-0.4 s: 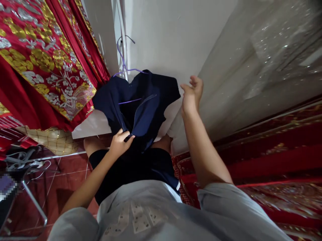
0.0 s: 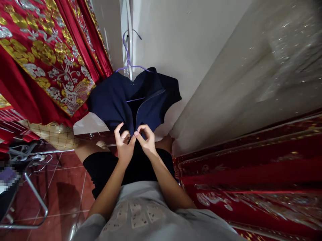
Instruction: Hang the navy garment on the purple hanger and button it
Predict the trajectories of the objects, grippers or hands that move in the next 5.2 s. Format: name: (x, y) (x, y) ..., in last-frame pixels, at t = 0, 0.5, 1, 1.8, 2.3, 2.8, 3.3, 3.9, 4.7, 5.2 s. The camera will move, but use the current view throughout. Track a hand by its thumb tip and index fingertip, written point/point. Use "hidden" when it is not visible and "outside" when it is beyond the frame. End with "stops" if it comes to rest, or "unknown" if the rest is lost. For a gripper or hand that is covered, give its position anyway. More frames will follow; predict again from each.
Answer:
navy garment: (136, 106) (134, 107) (135, 104) (133, 106) (134, 107) (134, 111) (137, 111) (136, 110) (133, 116) (136, 134)
left hand: (136, 131)/(124, 122) (137, 134)/(136, 132) (140, 135)/(139, 133) (139, 134)/(137, 135) (141, 89)/(141, 90) (136, 89)/(132, 91) (138, 90)/(137, 91) (140, 89)/(137, 88) unknown
right hand: (135, 132)/(138, 131) (139, 132)/(142, 127) (142, 131)/(140, 132) (137, 69)/(139, 72) (138, 82)/(144, 95) (131, 87)/(135, 95) (135, 90)/(141, 96) (137, 86)/(143, 93) (132, 121)/(133, 125) (128, 128)/(130, 126)

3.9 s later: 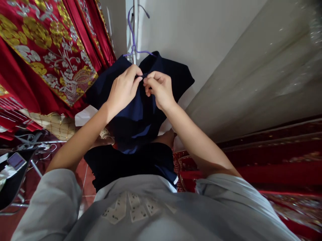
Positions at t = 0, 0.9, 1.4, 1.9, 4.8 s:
navy garment: (138, 102) (134, 109) (137, 128) (140, 111) (120, 129)
purple wire hanger: (134, 52) (134, 52) (134, 52) (134, 52) (125, 85)
right hand: (140, 75)/(147, 84) (133, 114)/(135, 118) (129, 122)/(131, 119) (137, 82)/(145, 85) unknown

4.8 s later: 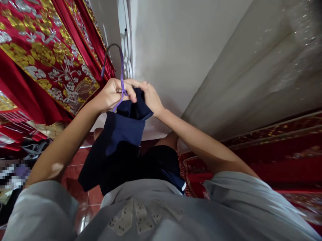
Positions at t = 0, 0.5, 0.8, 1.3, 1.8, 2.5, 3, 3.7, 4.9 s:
navy garment: (121, 134) (134, 96) (134, 104) (138, 104) (137, 101) (136, 100) (133, 102) (142, 104) (131, 101)
purple wire hanger: (122, 94) (132, 47) (137, 60) (137, 64) stops
left hand: (138, 95)/(129, 99) (110, 98)/(114, 88) (133, 116)/(140, 103) (131, 120)/(128, 119) (131, 125)/(124, 115) (136, 135)/(135, 131) (145, 142)/(144, 136) (143, 87)/(143, 81) unknown

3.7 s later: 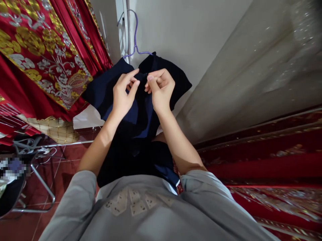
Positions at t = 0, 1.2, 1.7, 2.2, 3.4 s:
navy garment: (138, 100) (127, 97) (128, 130) (132, 131) (141, 114)
right hand: (149, 73)/(146, 76) (135, 107)/(135, 110) (128, 123)/(129, 117) (124, 125)/(132, 129) (146, 75)/(145, 81)

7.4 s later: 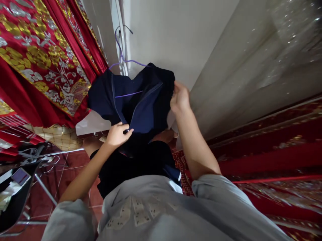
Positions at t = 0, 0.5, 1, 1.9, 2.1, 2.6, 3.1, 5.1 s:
navy garment: (133, 104) (129, 97) (130, 99) (125, 102) (126, 102) (130, 107) (133, 102) (145, 114)
left hand: (131, 128)/(126, 133) (139, 133)/(122, 118) (138, 132)/(139, 133) (135, 133)/(133, 138) (128, 119)/(127, 124) (122, 69)/(122, 75) unknown
right hand: (174, 80)/(166, 78) (135, 130)/(137, 127) (140, 127)/(139, 128) (139, 62)/(137, 70) (124, 59)/(125, 66) (127, 84)/(129, 84) (126, 120)/(127, 121) (144, 91)/(153, 93)

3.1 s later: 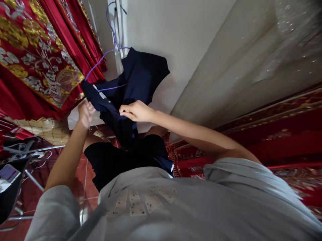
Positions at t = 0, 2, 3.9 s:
navy garment: (128, 94) (140, 107) (129, 91)
purple wire hanger: (117, 52) (117, 52) (112, 45)
right hand: (121, 113)/(122, 115) (140, 82)/(149, 85) unknown

